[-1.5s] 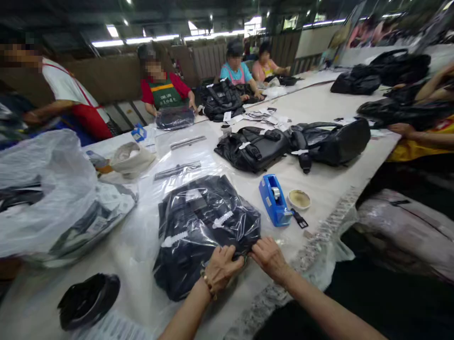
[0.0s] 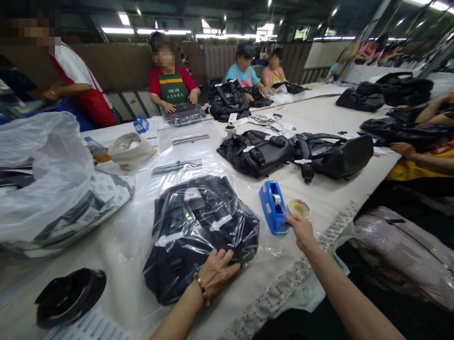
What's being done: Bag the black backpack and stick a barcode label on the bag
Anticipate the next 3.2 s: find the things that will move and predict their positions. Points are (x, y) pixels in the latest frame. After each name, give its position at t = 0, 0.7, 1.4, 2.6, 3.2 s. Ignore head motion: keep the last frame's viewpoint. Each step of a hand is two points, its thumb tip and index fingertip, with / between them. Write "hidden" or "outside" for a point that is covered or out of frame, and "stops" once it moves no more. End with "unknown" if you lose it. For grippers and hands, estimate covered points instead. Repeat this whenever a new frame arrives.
right hand: (285, 214)/(286, 222) (293, 248)/(293, 249) (245, 262)/(244, 270) (241, 258)/(245, 263) (249, 260)/(246, 260)

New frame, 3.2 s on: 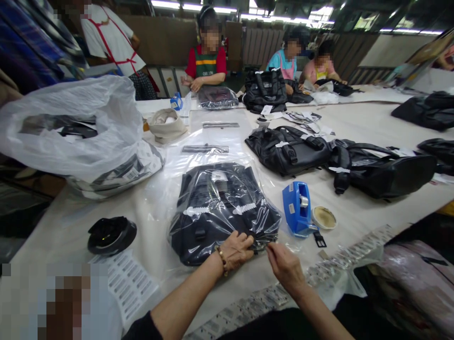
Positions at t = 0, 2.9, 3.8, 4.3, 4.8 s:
black backpack in clear plastic bag: (221, 211) (220, 214) (224, 215) (219, 219) (220, 217)
left hand: (251, 254)/(250, 254) (187, 265)/(185, 273) (191, 264)/(188, 269) (190, 264)/(187, 268) (183, 264)/(184, 268)
right hand: (268, 249)/(264, 249) (314, 240)/(310, 242) (233, 282)/(236, 285) (193, 262)/(198, 265) (192, 263)/(196, 261)

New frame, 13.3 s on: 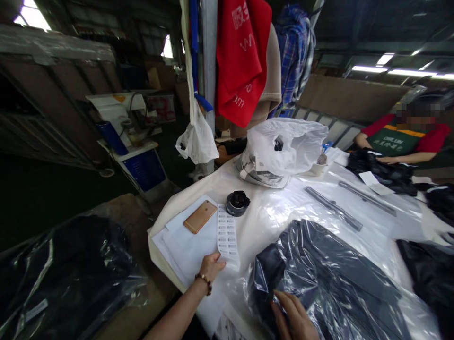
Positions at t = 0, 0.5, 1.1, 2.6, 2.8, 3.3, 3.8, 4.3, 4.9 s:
black backpack in clear plastic bag: (330, 288) (320, 272) (320, 272) (320, 272) (320, 272) (361, 294) (367, 289) (365, 285) (363, 285)
small white barcode label: hidden hidden (225, 251) (244, 266) (258, 274) (309, 266) (345, 266) (348, 276) (343, 276)
left hand: (229, 264)/(229, 261) (229, 261)/(229, 258) (229, 259)/(228, 259) (244, 256)/(241, 266) (261, 267)/(254, 272) (311, 261)/(302, 266) (344, 263)/(341, 265) (344, 272)/(344, 274) (341, 272)/(339, 273)
right hand: (275, 310)/(272, 295) (226, 255)/(225, 250) (224, 254)/(223, 250) (250, 268)/(249, 259) (265, 278)/(263, 269) (324, 295)/(321, 274) (325, 300)/(318, 271) (326, 298)/(317, 273) (325, 296)/(317, 272)

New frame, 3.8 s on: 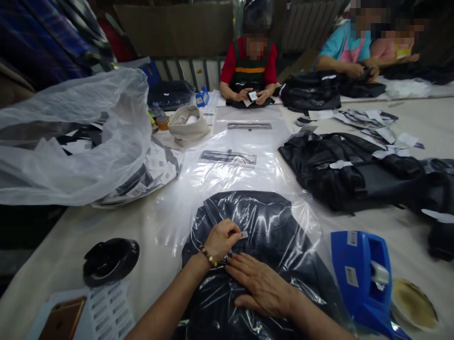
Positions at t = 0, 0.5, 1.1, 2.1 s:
small white barcode label: (243, 235) (255, 232) (254, 232) (251, 233)
left hand: (241, 233)/(239, 239) (251, 230)/(251, 234) (251, 230)/(250, 233) (250, 230)/(249, 220)

